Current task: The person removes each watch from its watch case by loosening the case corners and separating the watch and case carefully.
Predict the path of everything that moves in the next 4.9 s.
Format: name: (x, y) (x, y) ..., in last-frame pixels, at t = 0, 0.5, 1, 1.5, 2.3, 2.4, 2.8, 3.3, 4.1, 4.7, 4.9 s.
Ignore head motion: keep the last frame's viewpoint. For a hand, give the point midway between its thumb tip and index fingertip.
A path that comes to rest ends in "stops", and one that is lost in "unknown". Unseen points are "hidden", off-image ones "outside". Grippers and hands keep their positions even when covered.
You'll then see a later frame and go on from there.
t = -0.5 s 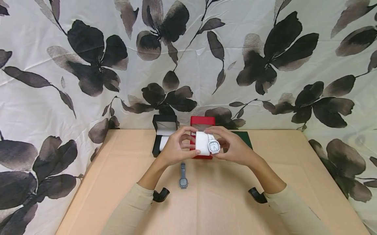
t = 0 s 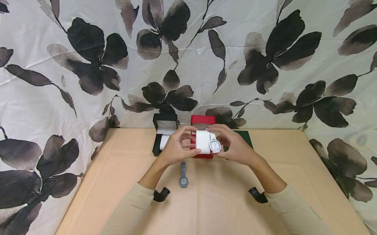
white wristwatch: (215, 145) (215, 144) (214, 143) (213, 142) (209, 154) (208, 157) (206, 167) (205, 173) (205, 177) stops
white watch cushion: (203, 142) (204, 143) (202, 143) (194, 137) (188, 136) (188, 137) stops
left hand: (203, 141) (204, 141) (202, 141) (194, 137) (188, 136) (187, 136) stops
right hand: (215, 142) (216, 142) (216, 141) (215, 140) (211, 152) (210, 156) (208, 167) (208, 173) (208, 178) (211, 178) (212, 169)

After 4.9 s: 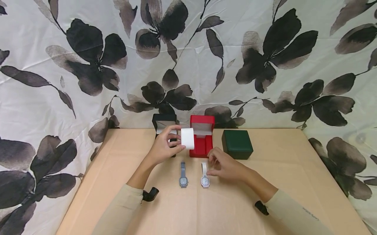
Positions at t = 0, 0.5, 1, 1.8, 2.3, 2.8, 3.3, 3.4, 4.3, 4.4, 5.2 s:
white watch cushion: (187, 138) (191, 139) (195, 138) (202, 138) (202, 137) (203, 140) stops
left hand: (187, 138) (192, 138) (197, 138) (204, 136) (204, 136) (205, 139) (205, 140) (205, 140) (205, 143) (205, 143) (206, 140)
right hand: (212, 167) (213, 148) (213, 143) (215, 143) (215, 142) (215, 142) (215, 142) (215, 142) (214, 144) (214, 144) (218, 140)

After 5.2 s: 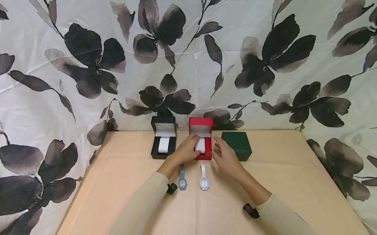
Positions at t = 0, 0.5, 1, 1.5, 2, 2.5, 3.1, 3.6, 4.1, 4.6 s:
left hand: (205, 144) (212, 146) (226, 150) (232, 152) (233, 160) (232, 162) stops
right hand: (217, 145) (235, 141) (242, 143) (243, 144) (244, 150) (245, 151) (245, 151) (245, 148) (245, 145) (245, 141)

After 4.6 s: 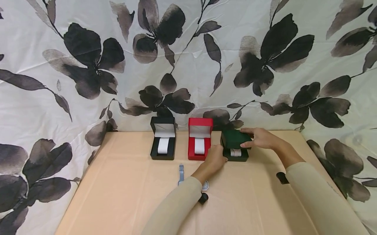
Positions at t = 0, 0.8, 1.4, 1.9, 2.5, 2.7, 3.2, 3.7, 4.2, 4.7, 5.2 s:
left hand: (230, 157) (230, 158) (230, 156) (230, 155) (232, 154) (232, 154) (232, 150) (235, 146) (236, 143) (238, 145) (238, 146)
right hand: (245, 137) (246, 131) (247, 122) (250, 119) (252, 126) (253, 129) (253, 136) (250, 140) (248, 141) stops

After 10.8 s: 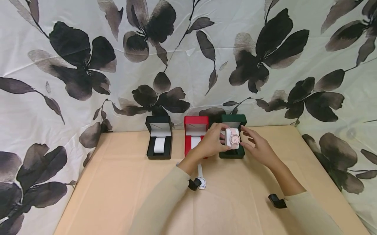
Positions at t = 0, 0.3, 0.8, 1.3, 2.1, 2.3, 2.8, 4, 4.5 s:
pink wristwatch: (234, 139) (230, 137) (225, 136) (219, 137) (207, 146) (206, 148) stops
white watch cushion: (232, 138) (227, 137) (223, 135) (217, 136) (206, 145) (204, 147) (202, 149) (203, 147) (202, 150)
left hand: (234, 138) (230, 136) (225, 135) (218, 136) (208, 145) (207, 147) (204, 149) stops
right hand: (245, 135) (241, 135) (232, 135) (225, 138) (213, 147) (213, 149) (210, 150) (205, 147) (205, 151)

